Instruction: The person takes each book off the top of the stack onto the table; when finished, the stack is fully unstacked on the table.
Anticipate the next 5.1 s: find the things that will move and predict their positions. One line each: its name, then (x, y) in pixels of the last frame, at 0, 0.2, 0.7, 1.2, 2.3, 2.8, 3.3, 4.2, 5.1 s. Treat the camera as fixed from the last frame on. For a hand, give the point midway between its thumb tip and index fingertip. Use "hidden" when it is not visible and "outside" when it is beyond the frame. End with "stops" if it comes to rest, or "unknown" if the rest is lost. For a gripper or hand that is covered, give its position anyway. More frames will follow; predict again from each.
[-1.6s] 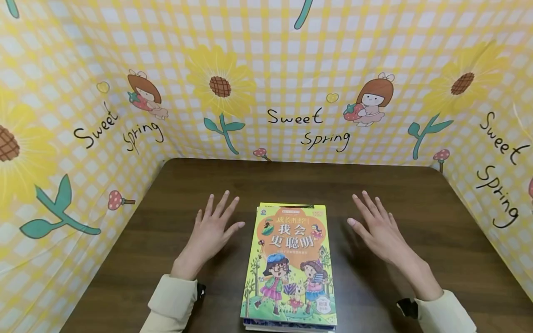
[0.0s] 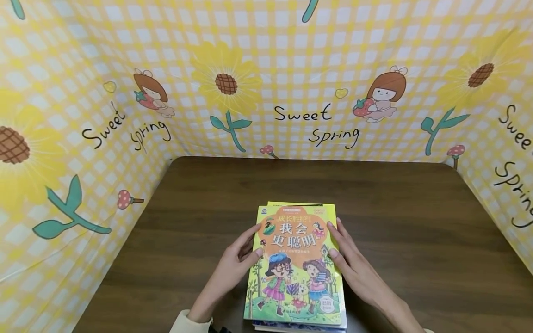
yellow-green book with two cartoon children: (294, 263) (294, 263) (291, 259) (287, 258) (206, 208) (207, 203) (202, 198) (193, 188) (193, 188)
Sherlock Holmes detective book: hidden hidden hidden hidden (296, 254) (296, 254) (296, 254) (294, 249) (250, 206)
left hand: (254, 235) (254, 234) (252, 234) (248, 234) (179, 194) (223, 216) unknown
right hand: (320, 236) (320, 237) (319, 247) (318, 249) (316, 250) (316, 251) (316, 249) (313, 252) unknown

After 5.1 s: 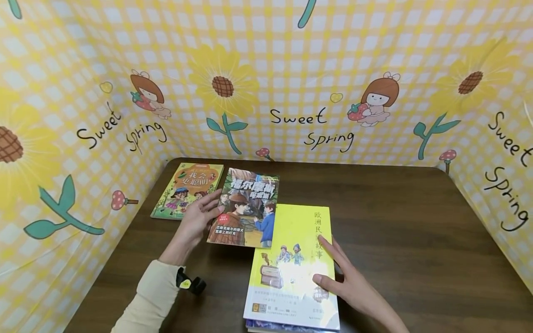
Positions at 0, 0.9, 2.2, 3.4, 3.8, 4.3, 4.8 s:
Sherlock Holmes detective book: (246, 207) (241, 188) (241, 191) (239, 189) (240, 189) (242, 184) (242, 184)
left hand: (215, 197) (212, 179) (239, 204) (232, 204) (235, 207) (253, 232) (252, 239)

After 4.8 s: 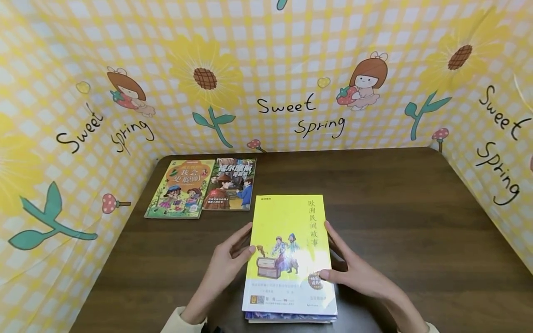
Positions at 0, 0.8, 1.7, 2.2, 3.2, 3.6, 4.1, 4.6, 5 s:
bright yellow folk tales book: (289, 251) (278, 251) (263, 240) (266, 217) (281, 170) (286, 158) (286, 165) (284, 177) (283, 177)
left hand: (246, 233) (237, 233) (222, 226) (227, 203) (243, 159) (250, 149) (252, 156) (253, 169) (254, 171)

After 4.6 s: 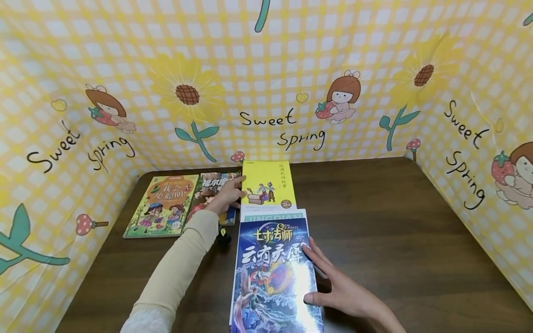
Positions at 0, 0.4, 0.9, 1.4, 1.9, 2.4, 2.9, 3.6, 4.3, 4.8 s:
dark blue fantasy book: (276, 274) (276, 274) (276, 274) (276, 274) (274, 274) (282, 273) (297, 275) (323, 267) (347, 232) (356, 211)
left hand: (238, 182) (239, 184) (245, 192) (236, 240) (233, 268) (237, 270) (236, 270) (235, 271) stops
right hand: (295, 266) (294, 265) (293, 266) (291, 264) (288, 256) (295, 255) (307, 254) (332, 245) (358, 217) (362, 199)

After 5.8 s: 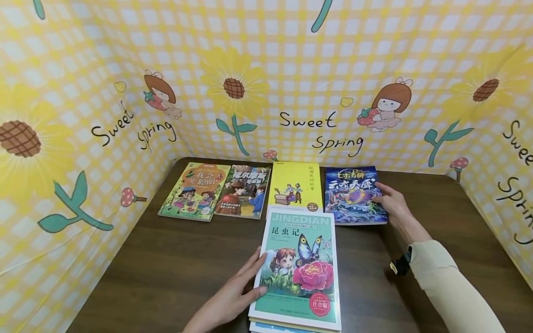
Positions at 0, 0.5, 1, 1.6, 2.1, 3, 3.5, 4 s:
mint green book with butterfly and flower: (297, 265) (297, 265) (297, 265) (297, 265) (295, 263) (305, 264) (323, 271) (338, 277)
right hand: (364, 190) (359, 185) (363, 184) (331, 229) (315, 253) (321, 256) (332, 260) (350, 262)

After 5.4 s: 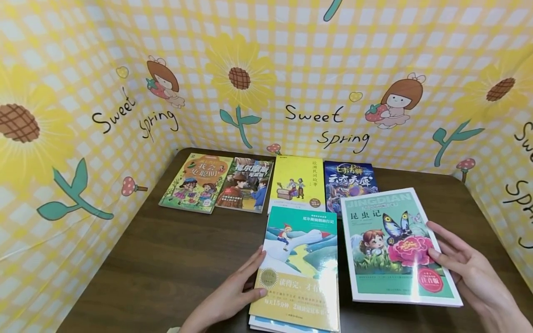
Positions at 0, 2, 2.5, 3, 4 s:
mint green book with butterfly and flower: (396, 245) (414, 200) stops
teal book with gold band: (298, 265) (298, 265) (298, 265) (298, 265) (311, 266)
right hand: (417, 234) (432, 195) (438, 189) (361, 231) (325, 258)

